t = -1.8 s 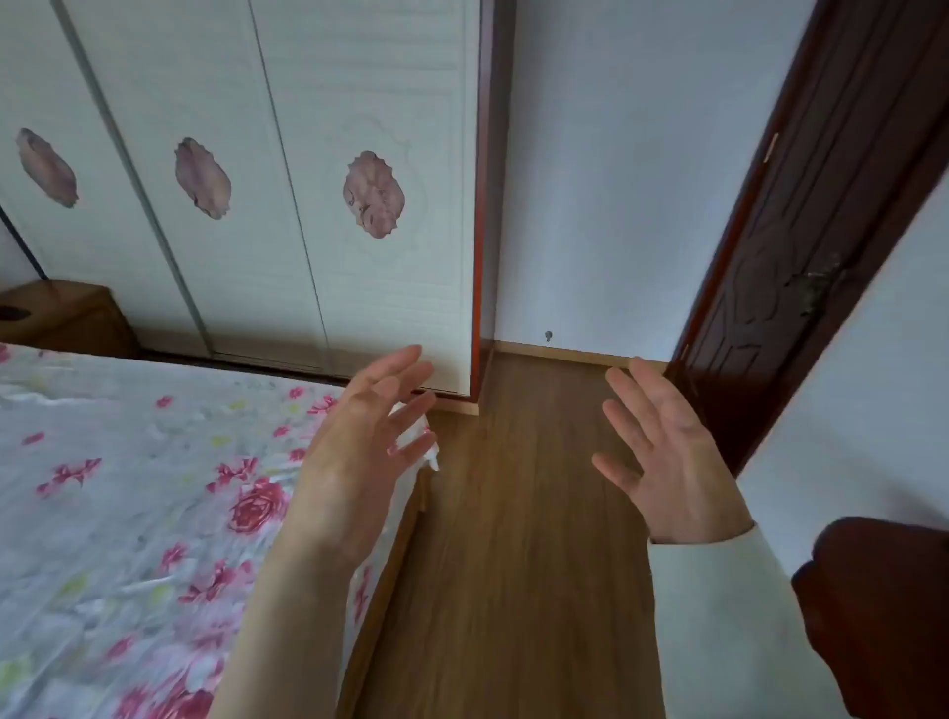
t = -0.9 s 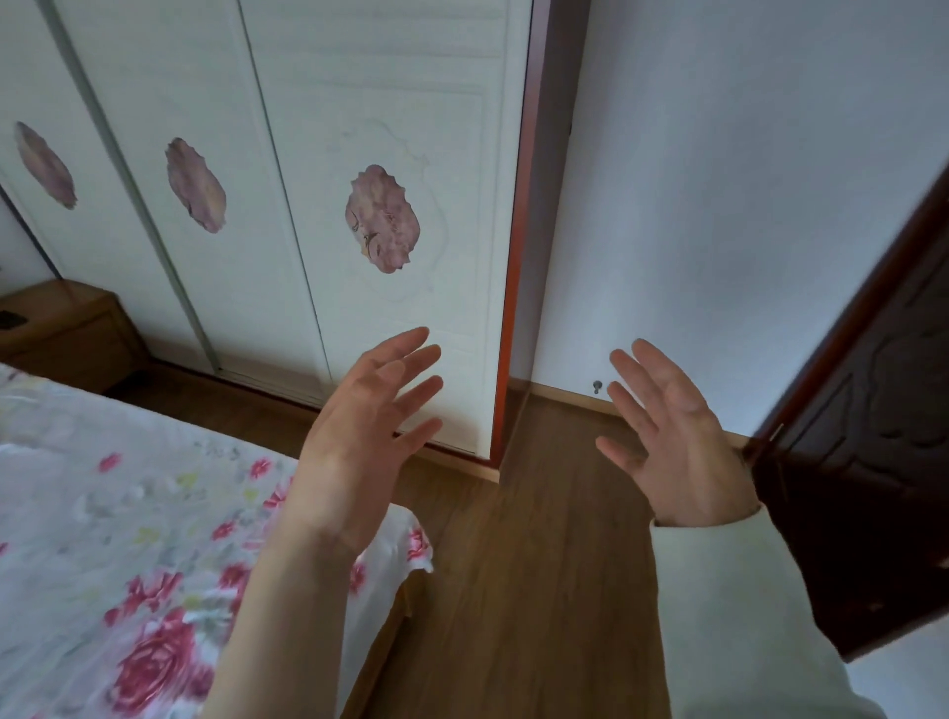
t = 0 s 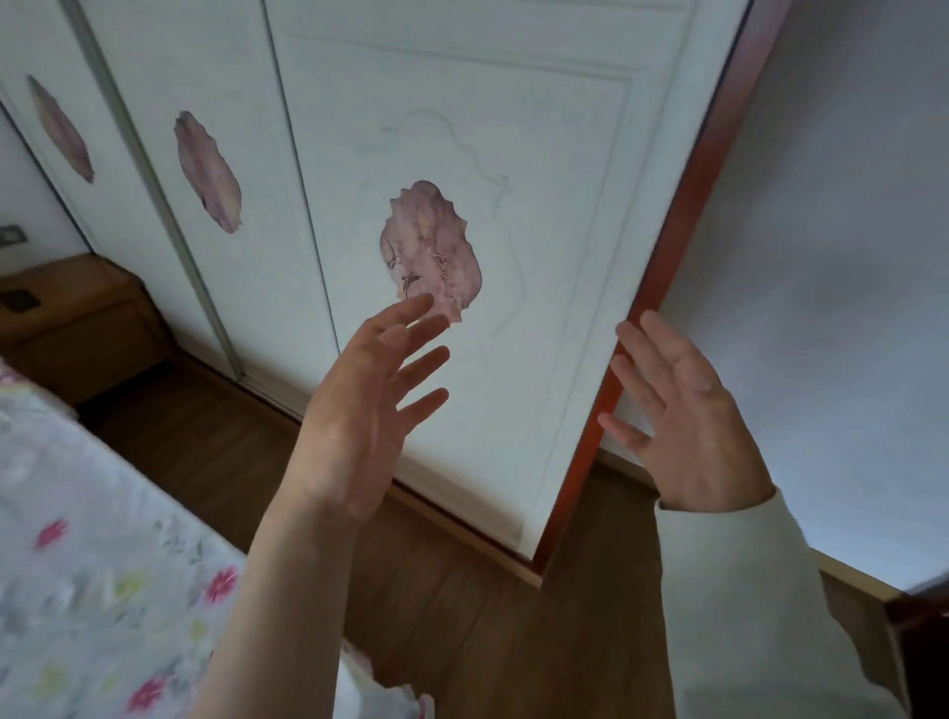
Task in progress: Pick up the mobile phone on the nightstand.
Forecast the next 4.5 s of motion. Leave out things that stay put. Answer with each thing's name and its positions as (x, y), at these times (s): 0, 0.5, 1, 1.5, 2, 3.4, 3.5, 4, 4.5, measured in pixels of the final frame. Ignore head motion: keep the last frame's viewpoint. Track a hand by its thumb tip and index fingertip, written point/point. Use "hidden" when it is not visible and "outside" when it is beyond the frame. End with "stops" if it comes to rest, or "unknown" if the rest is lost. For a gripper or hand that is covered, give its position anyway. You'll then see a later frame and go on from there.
left hand: (397, 325)/(430, 300) (317, 216)/(329, 196) (154, 189)/(161, 172) (23, 154)/(25, 142) outside outside outside outside outside
right hand: (699, 408)/(636, 311) (482, 178)/(448, 160) (287, 144)/(270, 144) (136, 110)/(122, 118) (27, 74)/(12, 86) outside outside outside outside

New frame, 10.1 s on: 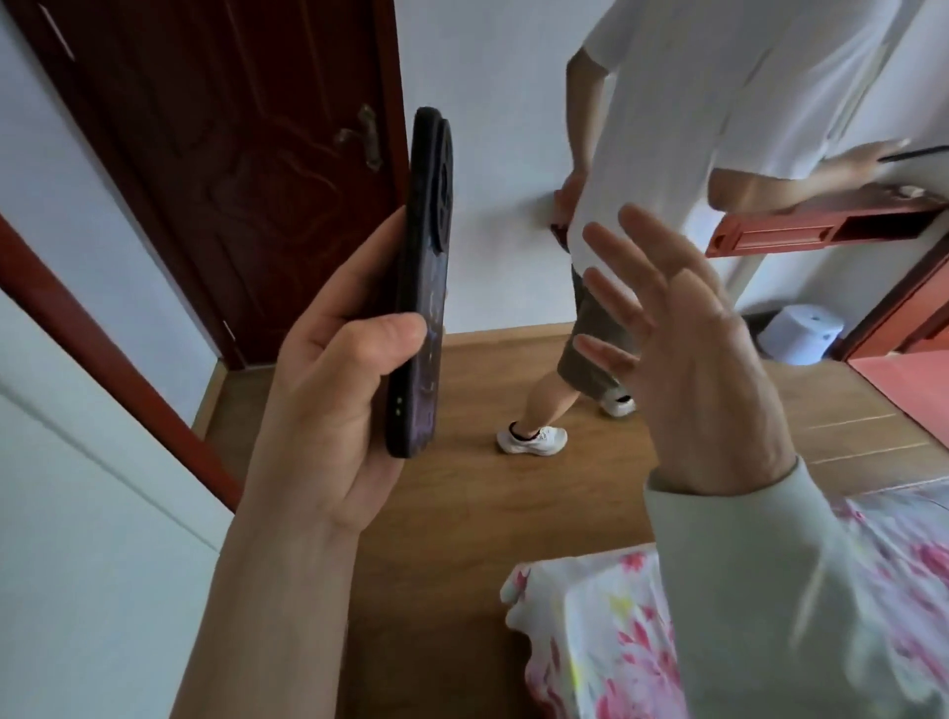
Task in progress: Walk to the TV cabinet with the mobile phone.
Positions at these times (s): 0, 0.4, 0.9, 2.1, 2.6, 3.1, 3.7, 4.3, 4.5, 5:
black mobile phone: (421, 283) (393, 164) (438, 81) (693, 39) (775, 40) (840, 42) outside outside outside outside
left hand: (419, 336)/(431, 219) (396, 188)/(400, 133) (440, 92)/(444, 62) (686, 45)/(706, 28) unknown
right hand: (683, 290)/(619, 211) (514, 121)/(499, 103) (517, 56)/(504, 38) (737, 30)/(743, 19) unknown

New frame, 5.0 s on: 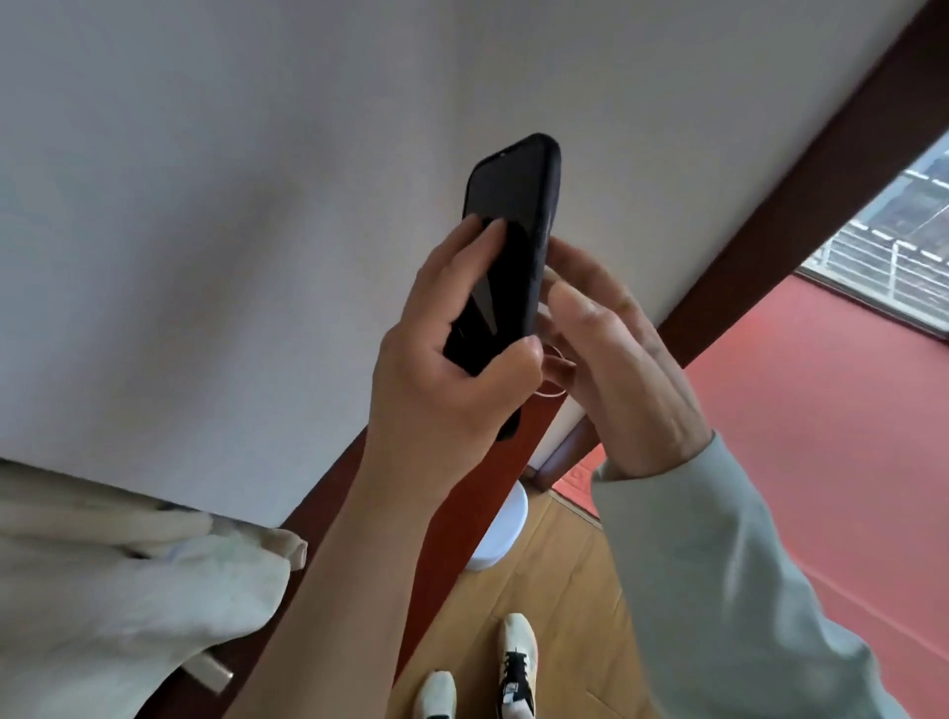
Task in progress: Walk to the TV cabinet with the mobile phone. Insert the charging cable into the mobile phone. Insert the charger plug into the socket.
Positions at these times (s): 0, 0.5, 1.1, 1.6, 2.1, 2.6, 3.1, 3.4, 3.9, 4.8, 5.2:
black mobile phone: (507, 279) (528, 302) (522, 367) (536, 368) (525, 334) (497, 336) (494, 343) (494, 339) (486, 357) (458, 390) (446, 413)
white charger with cable: (552, 388) (552, 388) (552, 388) (517, 344) (495, 320) (455, 336) (449, 347) (447, 352) (451, 361) (501, 364) (500, 376)
left hand: (519, 334)/(506, 224) (551, 358)/(511, 298) (436, 387)/(442, 361) (454, 411)/(457, 404) (460, 391)/(469, 383) (469, 414)/(479, 415) (464, 418)/(476, 415) (464, 412)/(475, 414) (469, 432)/(481, 448) (450, 421)/(449, 405) (444, 434)/(437, 421)
right hand: (544, 294)/(522, 238) (528, 344)/(524, 292) (530, 388)/(526, 355) (542, 390)/(543, 359) (530, 362)/(535, 330) (508, 365)/(513, 330) (506, 371)/(509, 335) (506, 371)/(513, 333) (500, 384)/(502, 346) (477, 383)/(464, 367) (492, 393)/(487, 356)

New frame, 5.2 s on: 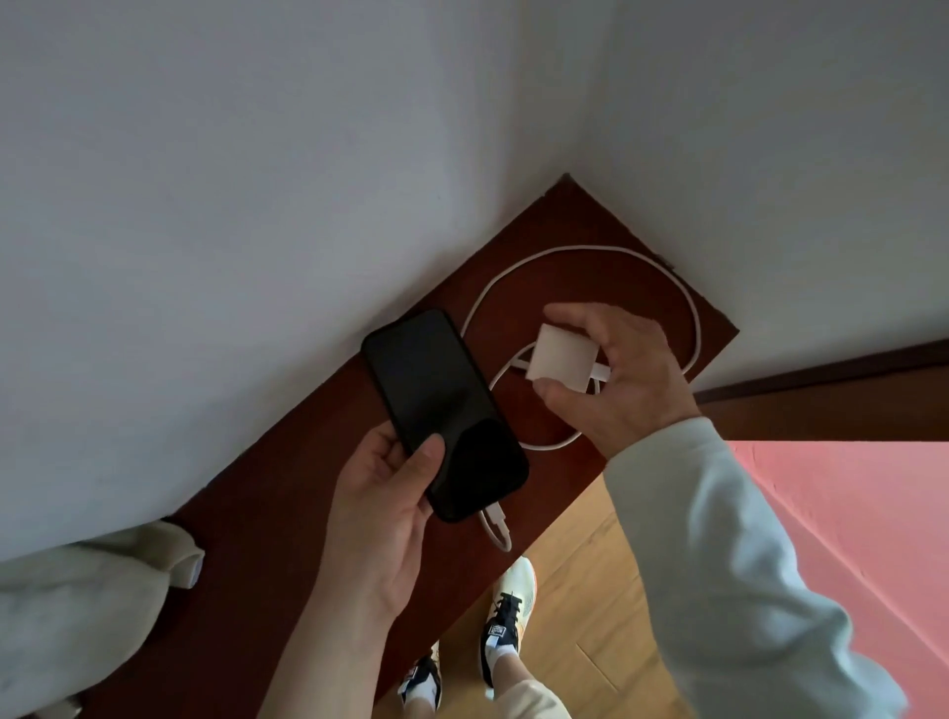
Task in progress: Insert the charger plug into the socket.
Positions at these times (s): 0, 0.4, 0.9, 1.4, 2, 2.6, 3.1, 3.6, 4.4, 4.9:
black mobile phone: (443, 414) (440, 429) (429, 438) (440, 451) hidden hidden hidden (511, 554) (492, 473) (452, 506)
white charger with cable: (562, 359) (558, 363) (624, 319) outside hidden hidden hidden outside outside outside
left hand: (436, 446)/(434, 409) (441, 464)/(430, 433) (432, 460)/(425, 442) (432, 475)/(385, 424) unknown
right hand: (539, 383)/(547, 310) (541, 395)/(544, 304) (588, 358)/(635, 235) (848, 280)/outside unknown

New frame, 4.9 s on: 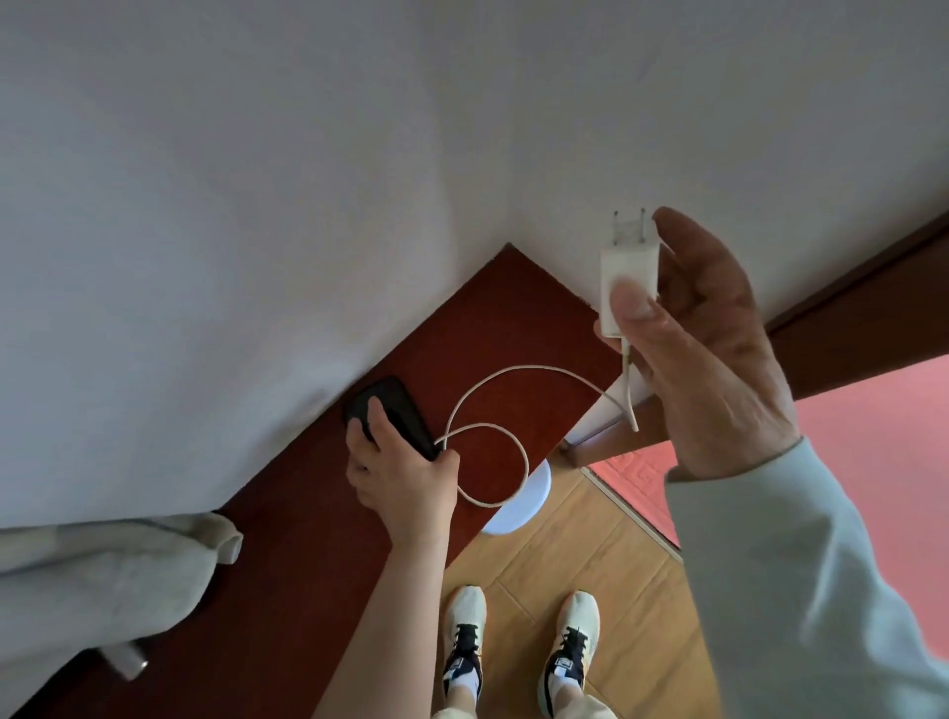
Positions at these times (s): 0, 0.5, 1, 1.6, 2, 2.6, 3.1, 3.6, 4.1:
black mobile phone: (397, 430) (350, 492) (405, 488) (787, 556) hidden hidden hidden hidden hidden
white charger with cable: (629, 286) (673, 270) (872, 334) outside hidden hidden hidden hidden hidden
left hand: (444, 456)/(376, 405) (409, 504)/(335, 463) (448, 479)/(385, 429) (547, 410)/(465, 324) (709, 333)/(554, 241) unknown
right hand: (625, 294)/(652, 215) (665, 274)/(703, 180) (872, 361)/(926, 240) outside unknown

